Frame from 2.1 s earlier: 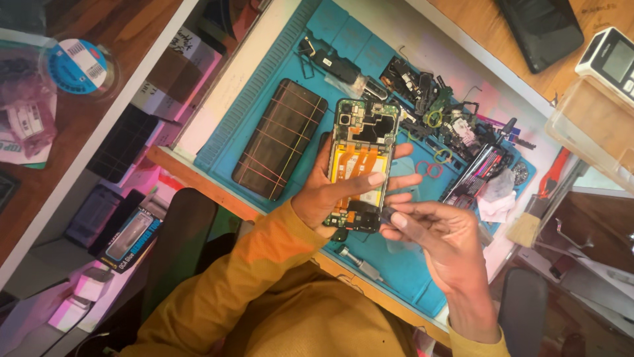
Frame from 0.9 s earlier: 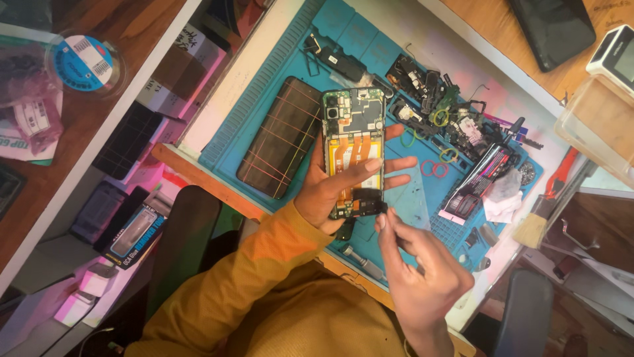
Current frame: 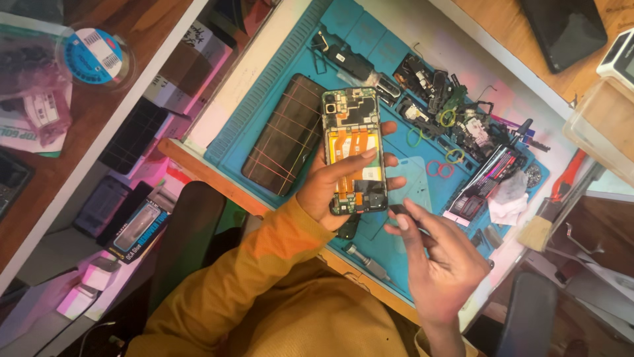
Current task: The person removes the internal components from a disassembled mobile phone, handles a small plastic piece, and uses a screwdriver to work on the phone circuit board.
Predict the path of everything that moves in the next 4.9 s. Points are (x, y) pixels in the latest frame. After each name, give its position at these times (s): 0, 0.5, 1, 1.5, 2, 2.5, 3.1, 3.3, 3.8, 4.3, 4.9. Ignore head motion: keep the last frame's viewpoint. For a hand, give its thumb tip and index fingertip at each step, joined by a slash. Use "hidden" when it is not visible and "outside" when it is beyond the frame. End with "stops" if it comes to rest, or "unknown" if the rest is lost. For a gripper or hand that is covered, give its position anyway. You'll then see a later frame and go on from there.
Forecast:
opened smartphone with exposed circuit board and battery: (355, 151) (376, 167) (367, 183) (362, 191) (383, 194) (405, 199) (372, 199) (368, 198) (359, 216) (353, 213) (395, 207)
small black plastic piece: (398, 210) (415, 212) (412, 244) (415, 237) hidden hidden hidden hidden (431, 225) (424, 234) hidden
left hand: (370, 154)/(376, 117) (373, 153)/(415, 136) (348, 176)/(394, 139) (345, 189)/(386, 140) (401, 225)/(389, 142) (422, 241)/(399, 146) (358, 187)/(389, 152) (331, 166)/(396, 157) (300, 175)/(373, 169) (330, 192)/(353, 169) (419, 219)/(370, 127)
right hand: (404, 218)/(412, 199) (423, 212)/(430, 195) (413, 236)/(422, 238) (408, 250)/(424, 210) (404, 248)/(417, 218) (387, 256)/(401, 222) (401, 249)/(403, 225) (414, 251)/(406, 225) (434, 213)/(442, 194) (432, 258)/(438, 198) (408, 274)/(404, 208)

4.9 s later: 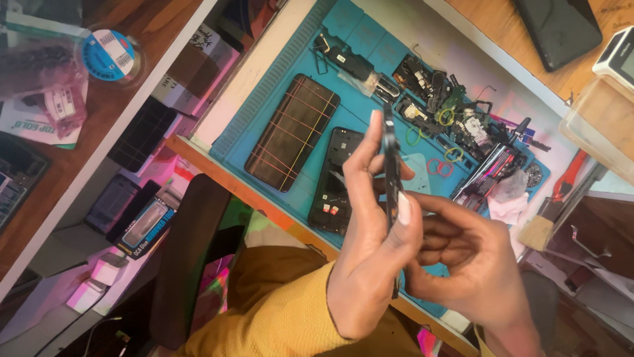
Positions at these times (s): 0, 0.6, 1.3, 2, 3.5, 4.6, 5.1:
opened smartphone with exposed circuit board and battery: (390, 188) (352, 190) (413, 249) (432, 266) (415, 261) (420, 271) (420, 272)
left hand: (411, 195)/(367, 116) (363, 204)/(343, 138) (334, 266)/(428, 235) (427, 230)/(427, 180) (411, 240)/(406, 205) (415, 236)/(413, 191) (416, 235)/(417, 200)
right hand: (407, 265)/(402, 201) (410, 246)/(405, 184) (519, 270)/(432, 177) (525, 247)/(427, 185) (432, 244)/(421, 192) (462, 259)/(419, 190) (463, 252)/(415, 189)

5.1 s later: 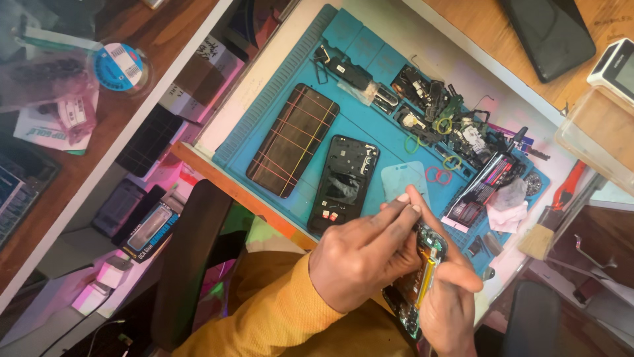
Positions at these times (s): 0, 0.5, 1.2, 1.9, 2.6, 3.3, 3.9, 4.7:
opened smartphone with exposed circuit board and battery: (416, 278) (415, 278) (412, 272) (436, 275) (421, 279) (416, 275) (409, 274) (406, 273)
left hand: (412, 241)/(412, 207) (411, 240)/(413, 206) (407, 238)/(403, 199) (422, 256)/(417, 214) (392, 220)/(395, 209) (407, 238)/(404, 206) (406, 236)/(395, 208) (406, 238)/(407, 204)
right hand: (456, 258)/(412, 196) (445, 254)/(412, 199) (436, 249)/(414, 206) (544, 241)/(443, 186) (507, 227)/(416, 196) (493, 230)/(416, 199) (458, 247)/(429, 195) (429, 247)/(413, 213)

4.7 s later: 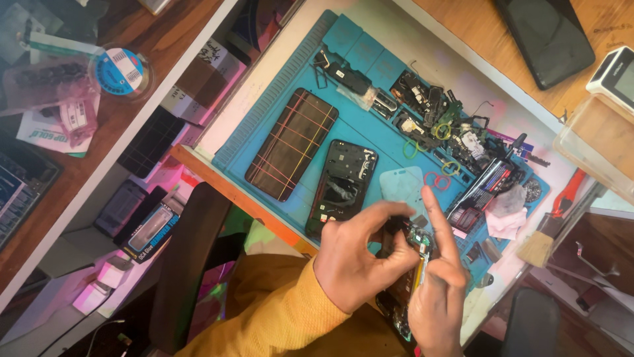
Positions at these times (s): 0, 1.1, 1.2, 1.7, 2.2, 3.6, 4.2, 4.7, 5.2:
opened smartphone with exposed circuit board and battery: (406, 278) (410, 277) (410, 275) (403, 273) (343, 205) (383, 268) (376, 247) (376, 241) (374, 236)
left hand: (406, 243)/(408, 209) (409, 241)/(408, 209) (410, 241)/(413, 206) (405, 243)/(404, 205) (336, 176)/(331, 134) (412, 256)/(414, 235) (402, 230)/(402, 207) (404, 226)/(402, 203) (399, 219)/(398, 194)
right hand: (430, 252)/(414, 217) (439, 251)/(419, 255) (447, 241)/(413, 219) (476, 234)/(425, 217) (528, 228)/(510, 209) (603, 280)/(610, 272) (581, 282)/(562, 275) (575, 267)/(556, 259) (508, 241)/(516, 228)

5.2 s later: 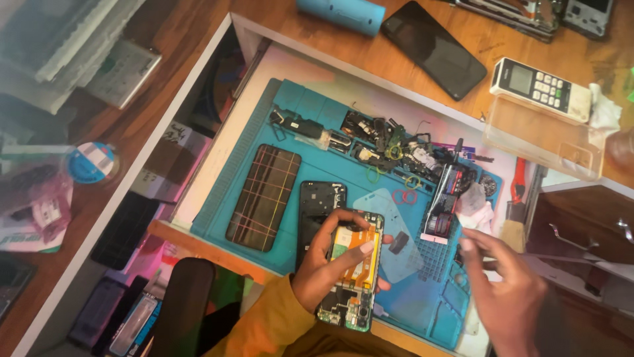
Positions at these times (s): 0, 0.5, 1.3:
left hand: (366, 248)/(362, 228) (338, 219)/(352, 228) (347, 230)/(359, 222)
right hand: (469, 246)/(472, 233) (440, 258)/(429, 242) (410, 212)/(419, 198)

